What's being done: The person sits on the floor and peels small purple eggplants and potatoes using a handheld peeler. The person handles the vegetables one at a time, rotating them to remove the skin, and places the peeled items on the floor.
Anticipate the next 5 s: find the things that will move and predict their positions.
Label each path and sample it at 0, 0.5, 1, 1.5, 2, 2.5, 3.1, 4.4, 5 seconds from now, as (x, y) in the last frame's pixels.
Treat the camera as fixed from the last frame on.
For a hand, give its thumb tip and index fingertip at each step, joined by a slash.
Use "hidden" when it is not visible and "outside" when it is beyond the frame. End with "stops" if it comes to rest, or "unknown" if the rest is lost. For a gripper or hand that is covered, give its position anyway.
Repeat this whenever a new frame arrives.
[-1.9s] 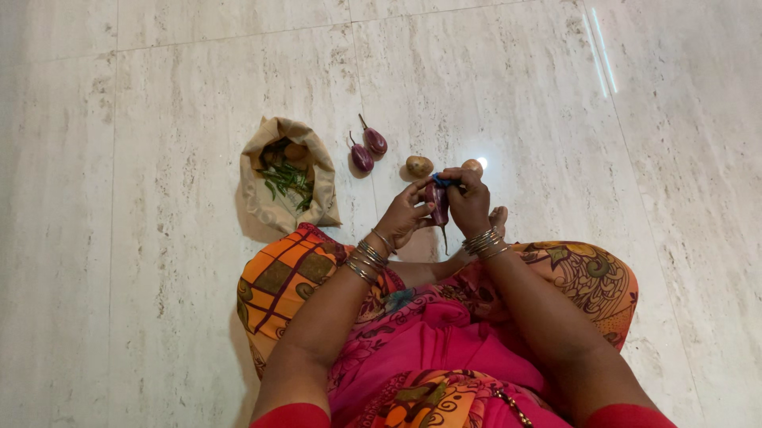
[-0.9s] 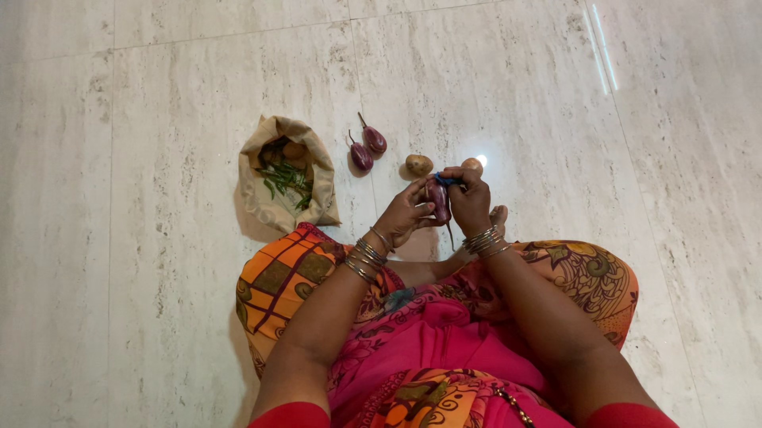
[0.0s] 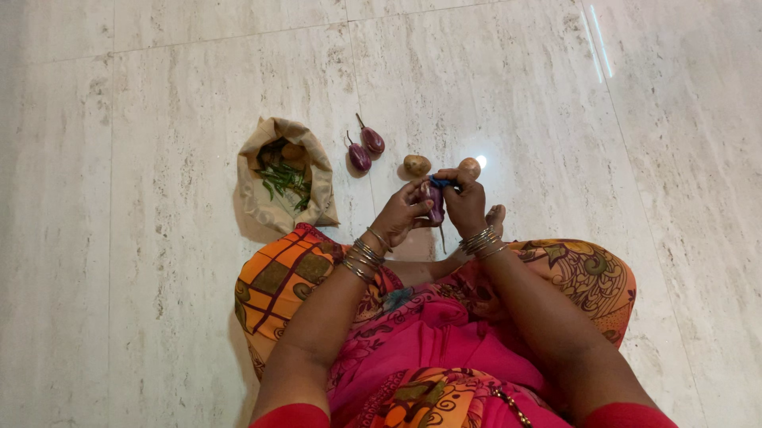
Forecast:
small purple eggplant: (432, 202) (398, 179) (430, 201) (399, 179) (430, 202) (399, 179) (422, 202) (396, 178) (426, 203)
blue handheld peeler: (439, 182) (409, 194) (437, 185) (410, 196) (434, 182) (411, 200) (427, 185) (411, 197) (432, 184)
left hand: (430, 200)/(430, 177) (403, 178)/(391, 163) (426, 199)/(426, 177) (402, 179)/(392, 164) (426, 203)/(428, 173) (403, 182)/(393, 165) (424, 193)/(419, 178) (400, 179)/(389, 165) (432, 201)/(425, 183)
right hand: (445, 186)/(439, 176) (423, 203)/(412, 192) (444, 187)/(435, 176) (423, 202)/(411, 192) (446, 187)/(435, 174) (423, 202)/(410, 193) (438, 191)/(427, 177) (426, 203)/(413, 189) (442, 191)/(430, 176)

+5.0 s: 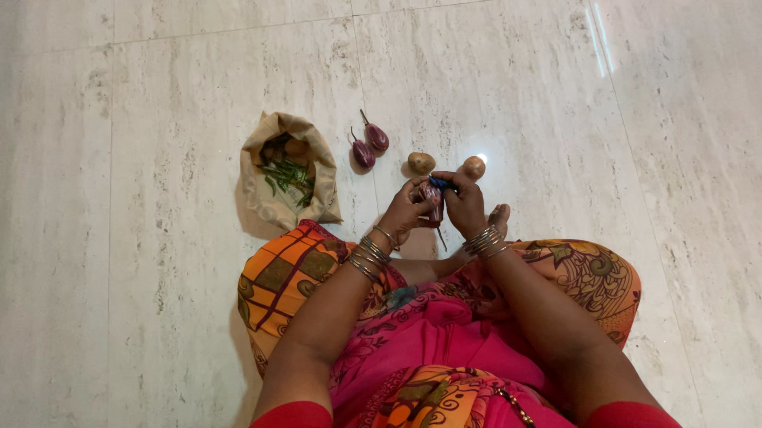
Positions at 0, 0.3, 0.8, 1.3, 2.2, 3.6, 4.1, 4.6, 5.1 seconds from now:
small purple eggplant: (431, 201) (403, 181) (427, 198) (404, 183) (412, 190) (403, 180) (431, 203) (405, 176) (429, 198)
blue handheld peeler: (438, 182) (421, 190) (436, 182) (415, 186) (420, 186) (416, 193) (429, 184) (414, 188) (425, 182)
left hand: (438, 198)/(431, 181) (411, 179)/(399, 169) (424, 191)/(425, 177) (407, 182)/(398, 170) (416, 188)/(408, 171) (408, 179)/(399, 165) (432, 199)/(430, 180) (408, 177)/(400, 162) (431, 194)/(425, 179)
right hand: (448, 189)/(436, 174) (427, 199)/(420, 180) (440, 186)/(436, 172) (426, 198)/(417, 176) (432, 194)/(421, 177) (425, 197)/(419, 180) (441, 186)/(430, 173) (429, 198)/(418, 179) (438, 188)/(429, 171)

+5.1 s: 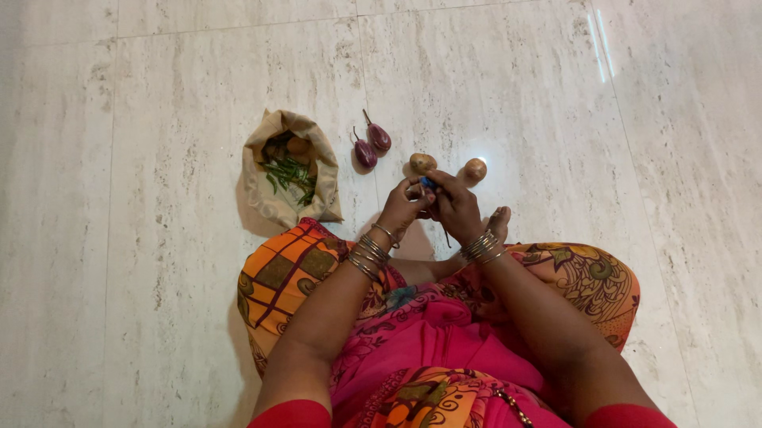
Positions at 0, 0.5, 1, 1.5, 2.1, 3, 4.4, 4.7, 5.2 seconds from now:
small purple eggplant: (431, 200) (403, 179) (436, 201) (406, 174) (435, 203) (427, 192) (432, 199) (404, 174) (436, 201)
blue handheld peeler: (427, 183) (415, 188) (437, 182) (418, 189) (439, 182) (438, 185) (436, 183) (417, 187) (444, 181)
left hand: (434, 195)/(427, 180) (406, 174)/(398, 165) (433, 197)/(431, 177) (408, 173)/(400, 161) (431, 191)/(432, 178) (425, 190)/(423, 167) (432, 193)/(433, 177) (410, 176)/(406, 163) (436, 195)/(436, 178)

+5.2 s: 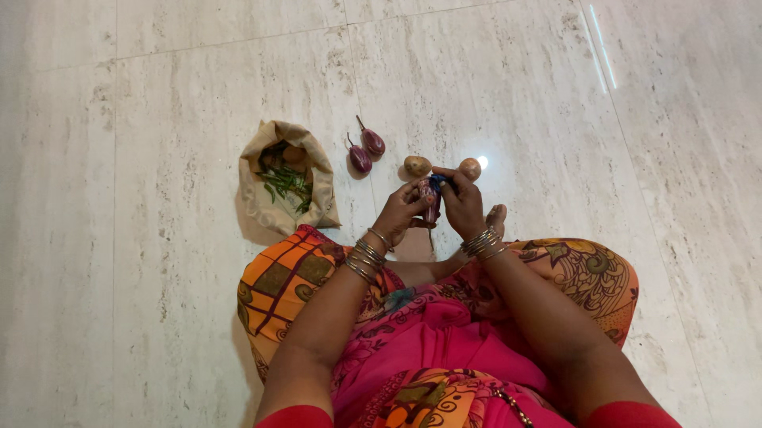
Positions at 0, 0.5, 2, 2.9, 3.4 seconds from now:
small purple eggplant: (430, 201) (393, 174) (432, 201) (419, 196) (401, 181)
blue handheld peeler: (437, 181) (404, 191) (433, 181) (427, 188) (407, 192)
left hand: (429, 196)/(430, 179) (399, 173)/(393, 164) (423, 194)/(425, 173) (415, 184)/(415, 176) (402, 177)/(399, 172)
right hand: (442, 182)/(434, 168) (419, 203)/(409, 183) (444, 184)/(433, 169) (436, 190)/(426, 172) (421, 202)/(410, 182)

